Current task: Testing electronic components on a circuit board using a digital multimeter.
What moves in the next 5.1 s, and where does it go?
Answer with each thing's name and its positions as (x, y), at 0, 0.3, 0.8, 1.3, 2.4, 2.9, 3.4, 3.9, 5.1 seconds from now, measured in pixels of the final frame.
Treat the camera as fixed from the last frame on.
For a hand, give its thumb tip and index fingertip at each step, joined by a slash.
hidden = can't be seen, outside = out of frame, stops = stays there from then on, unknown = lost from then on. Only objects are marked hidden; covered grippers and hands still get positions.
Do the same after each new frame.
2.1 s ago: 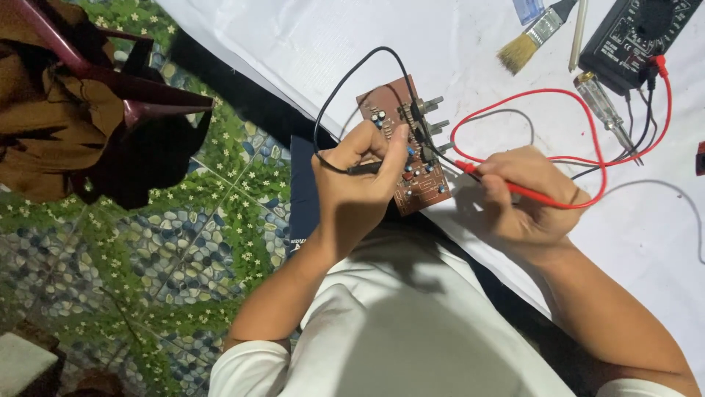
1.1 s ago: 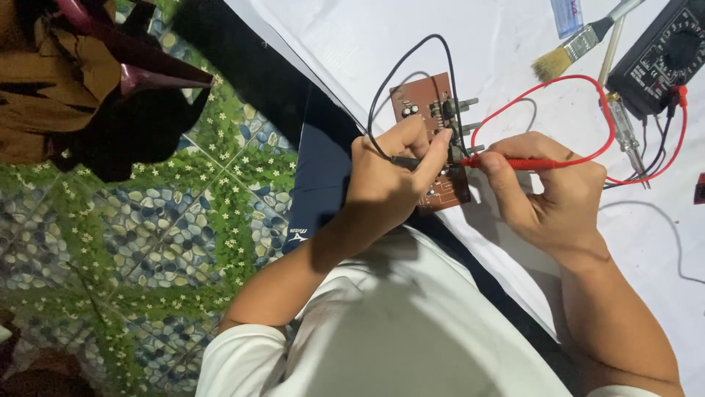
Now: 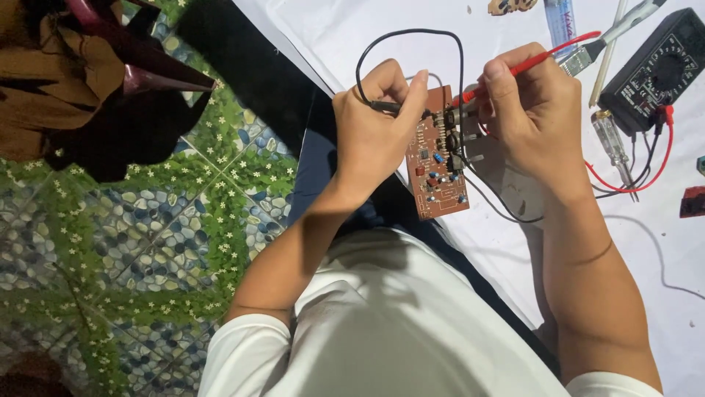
red multimeter probe: (503, 76) (505, 74) (505, 76) (506, 76) (503, 71) (497, 95) (501, 152) (484, 165) (460, 164)
black multimeter probe: (393, 108) (395, 107) (394, 108) (397, 108) (405, 110) (408, 117) (400, 120) stops
left hand: (422, 80)/(404, 114) (424, 78)/(404, 115) (422, 80)/(403, 114) (426, 79)/(407, 114) (437, 84)/(416, 116) (437, 85)/(417, 118) (428, 90)/(410, 123) stops
right hand: (493, 68)/(488, 76) (493, 67)/(488, 73) (491, 70)/(489, 73) (491, 69)/(489, 74) (483, 67)/(480, 77) (468, 90)/(475, 94) (492, 150)/(491, 137) (480, 158)/(485, 153) (457, 163)/(455, 156)

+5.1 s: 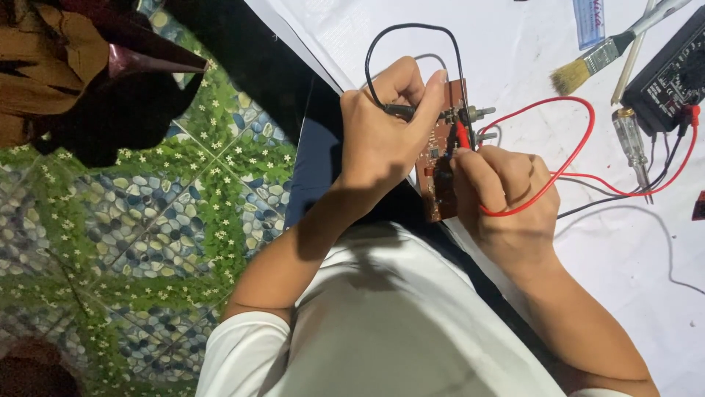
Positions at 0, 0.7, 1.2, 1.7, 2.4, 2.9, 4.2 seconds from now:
black multimeter probe: (409, 112) (409, 111) (411, 113) (406, 108) (414, 127) (408, 129) (411, 134)
left hand: (439, 79)/(418, 117) (440, 77)/(418, 115) (443, 79)/(421, 117) (438, 67)/(419, 115) (441, 81)/(422, 135) (436, 81)/(416, 136) (440, 88)/(419, 143)

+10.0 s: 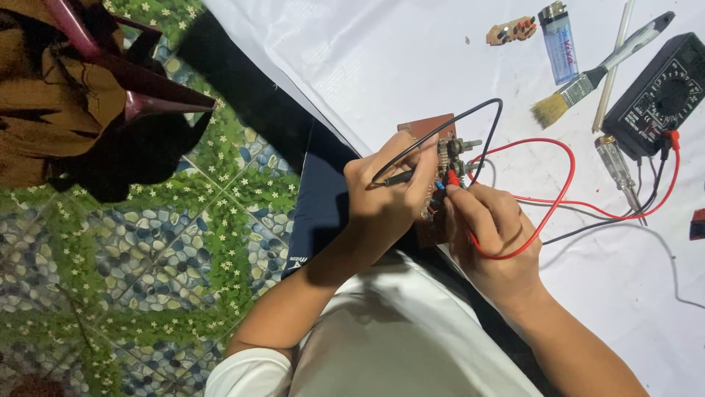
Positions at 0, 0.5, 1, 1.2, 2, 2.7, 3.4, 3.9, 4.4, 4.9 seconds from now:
black multimeter probe: (405, 176) (404, 172) (409, 167) (412, 161) (410, 165) (411, 166) (413, 164) (416, 169) stops
left hand: (429, 151)/(435, 152) (434, 133)/(427, 171) (436, 128)/(429, 168) (437, 123)/(426, 167) (437, 128)/(425, 171) (437, 128)/(426, 167) (437, 125)/(433, 160) (439, 131)/(429, 166) stops

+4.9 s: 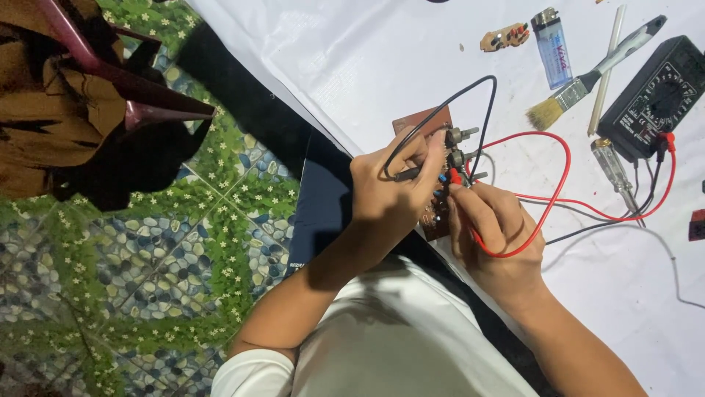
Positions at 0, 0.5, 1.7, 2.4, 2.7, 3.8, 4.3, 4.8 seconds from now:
black multimeter probe: (414, 173) (420, 178) (440, 162) (434, 157) (429, 157) (428, 163) stops
left hand: (435, 134)/(427, 170) (448, 142)/(433, 176) (470, 128)/(450, 160) (464, 123)/(450, 157) (460, 121)/(444, 158) (453, 124)/(436, 166) (452, 123)/(435, 160) (456, 122)/(439, 156)
right hand: (456, 197)/(457, 182) (456, 201)/(459, 186) (460, 198)/(464, 186) (458, 200)/(468, 195) (457, 198)/(467, 196) (457, 192)/(459, 184) (457, 188)/(456, 183) (453, 187)/(444, 183)

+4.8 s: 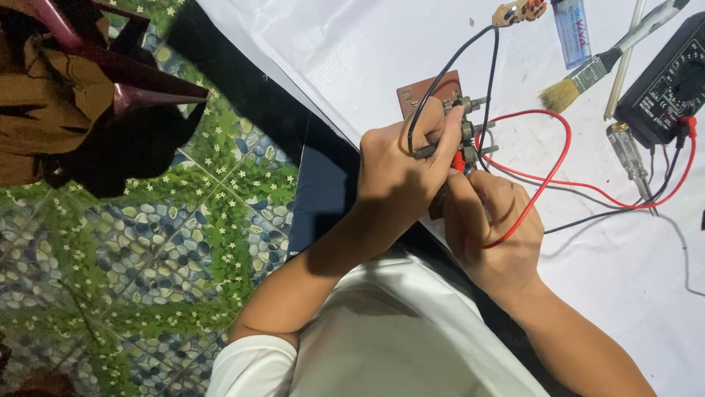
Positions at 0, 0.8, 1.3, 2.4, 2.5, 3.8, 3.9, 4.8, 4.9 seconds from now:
left hand: (460, 107)/(441, 143) (456, 105)/(437, 150) (457, 106)/(436, 152) (461, 108)/(440, 154) (461, 107)/(440, 153) (463, 118)/(439, 159) (464, 118)/(440, 157) (458, 124)/(441, 153) (458, 121)/(441, 153)
right hand: (456, 177)/(446, 172) (463, 182)/(447, 169) (462, 186)/(448, 170) (464, 185)/(450, 176) (465, 186)/(449, 176) (462, 190)/(455, 185) stops

